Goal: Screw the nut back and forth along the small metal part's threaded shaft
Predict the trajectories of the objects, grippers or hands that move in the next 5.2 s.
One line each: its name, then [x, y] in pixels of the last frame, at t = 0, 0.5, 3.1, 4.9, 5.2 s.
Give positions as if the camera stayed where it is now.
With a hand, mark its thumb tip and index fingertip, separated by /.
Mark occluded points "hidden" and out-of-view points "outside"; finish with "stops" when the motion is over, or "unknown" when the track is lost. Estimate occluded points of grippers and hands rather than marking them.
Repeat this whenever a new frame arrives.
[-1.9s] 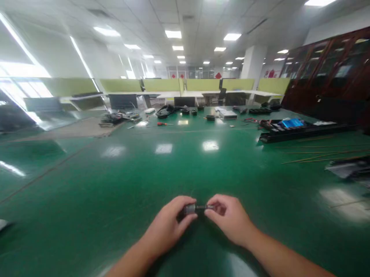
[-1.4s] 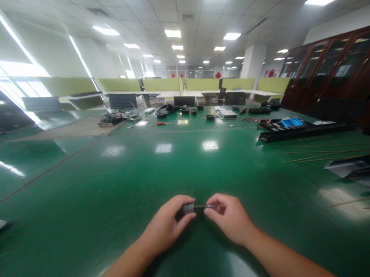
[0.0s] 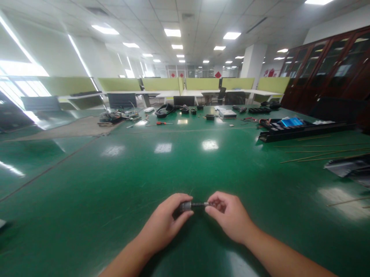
right hand: [208, 208]/[207, 208] [208, 209]/[207, 208] [197, 216]/[198, 217] [201, 243]/[194, 234] [201, 244]/[194, 235]

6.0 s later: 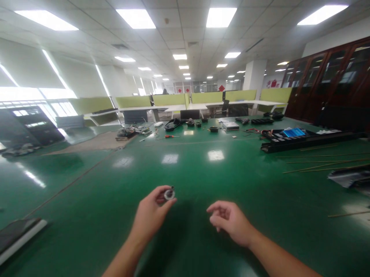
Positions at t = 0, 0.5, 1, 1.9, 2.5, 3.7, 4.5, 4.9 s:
small metal part with threaded shaft and nut: [169, 195] [204, 215] stops
left hand: [172, 200]/[170, 192] [203, 222]/[206, 211] [206, 226]/[206, 215] [206, 226]/[206, 214] [206, 224]/[206, 214] stops
right hand: [209, 223]/[207, 215] [216, 220]/[210, 203] [216, 225]/[209, 216] [214, 223]/[209, 221] [212, 221]/[210, 221] stops

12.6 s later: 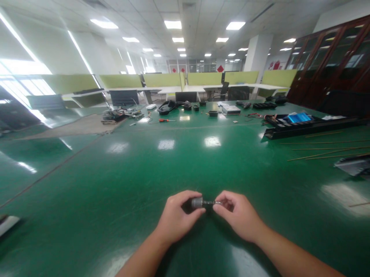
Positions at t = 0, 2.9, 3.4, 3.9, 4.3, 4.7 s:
small metal part with threaded shaft and nut: hidden hidden hidden [131, 203] [200, 201] [205, 204]
right hand: [215, 206]/[215, 208] [213, 208]/[205, 222] [212, 212]/[206, 224] [213, 212]/[208, 216] [214, 206]/[210, 195] [215, 213]/[209, 198]

